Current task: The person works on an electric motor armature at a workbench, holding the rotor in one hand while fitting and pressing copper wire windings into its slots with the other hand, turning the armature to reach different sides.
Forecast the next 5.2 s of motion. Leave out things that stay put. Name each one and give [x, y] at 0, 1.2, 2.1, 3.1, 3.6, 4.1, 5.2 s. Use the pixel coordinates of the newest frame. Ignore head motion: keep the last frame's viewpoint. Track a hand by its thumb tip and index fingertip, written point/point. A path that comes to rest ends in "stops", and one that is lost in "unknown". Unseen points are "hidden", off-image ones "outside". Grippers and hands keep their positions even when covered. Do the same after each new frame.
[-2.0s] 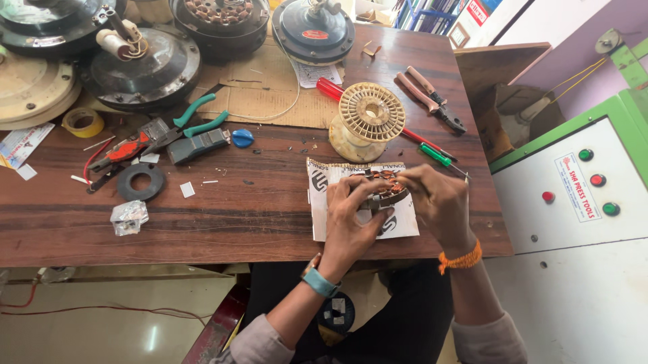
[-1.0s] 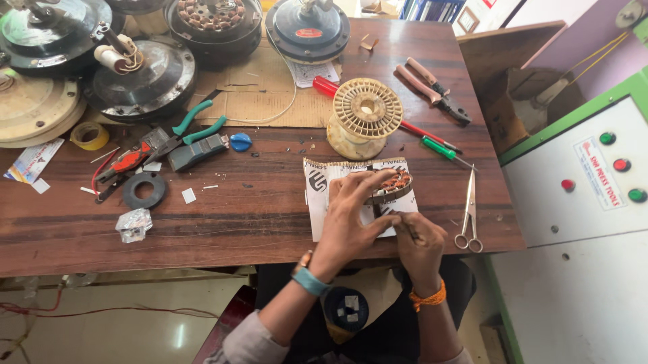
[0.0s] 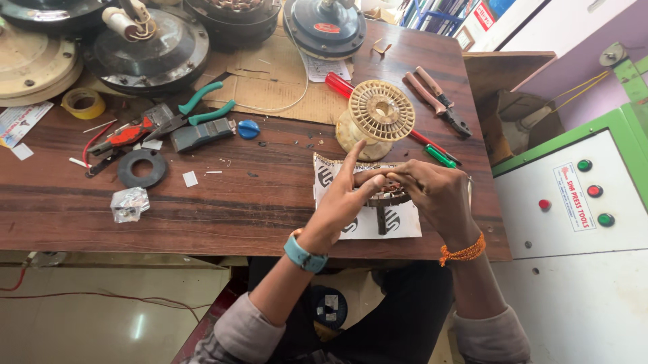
left hand: [383, 179]/[363, 141] [391, 205]/[398, 183] [385, 188]/[368, 137] [390, 208]/[393, 186] [393, 208]/[397, 185] [384, 188]/[369, 137] [389, 208]/[393, 187]
right hand: [392, 176]/[398, 170] [416, 198]/[420, 194] [385, 175]/[391, 170] [402, 217]/[405, 219] [411, 188]/[414, 185] [383, 168]/[386, 163] [414, 203]/[419, 205]

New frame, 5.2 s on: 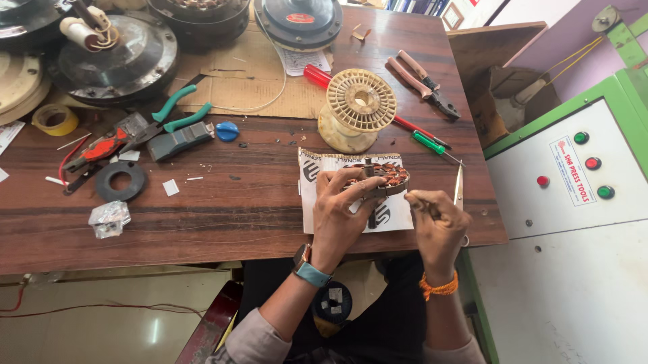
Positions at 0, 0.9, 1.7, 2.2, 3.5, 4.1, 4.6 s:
left hand: [381, 201]/[383, 179] [375, 184]/[362, 140] [377, 201]/[386, 180] [390, 202]/[383, 166] [385, 204]/[390, 178] [380, 198]/[387, 176] [389, 199]/[389, 181]
right hand: [407, 193]/[413, 194] [381, 178]/[389, 173] [409, 206]/[414, 205] [397, 173]/[400, 170] [398, 228]/[401, 232] [432, 174]/[438, 174] [396, 153]/[399, 154]

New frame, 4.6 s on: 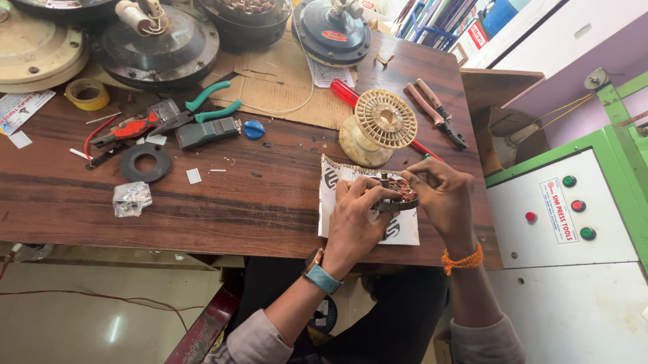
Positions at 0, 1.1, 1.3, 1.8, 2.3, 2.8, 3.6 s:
left hand: [394, 213]/[397, 196] [405, 223]/[398, 199] [405, 215]/[399, 196] [401, 215]/[394, 196] [403, 214]/[393, 197] [406, 213]/[395, 196] [393, 200]/[382, 165]
right hand: [406, 171]/[409, 172] [453, 223]/[454, 221] [454, 224]/[456, 219] [437, 180]/[443, 176] [436, 191]/[444, 185] [435, 188]/[443, 185] [406, 203]/[413, 199]

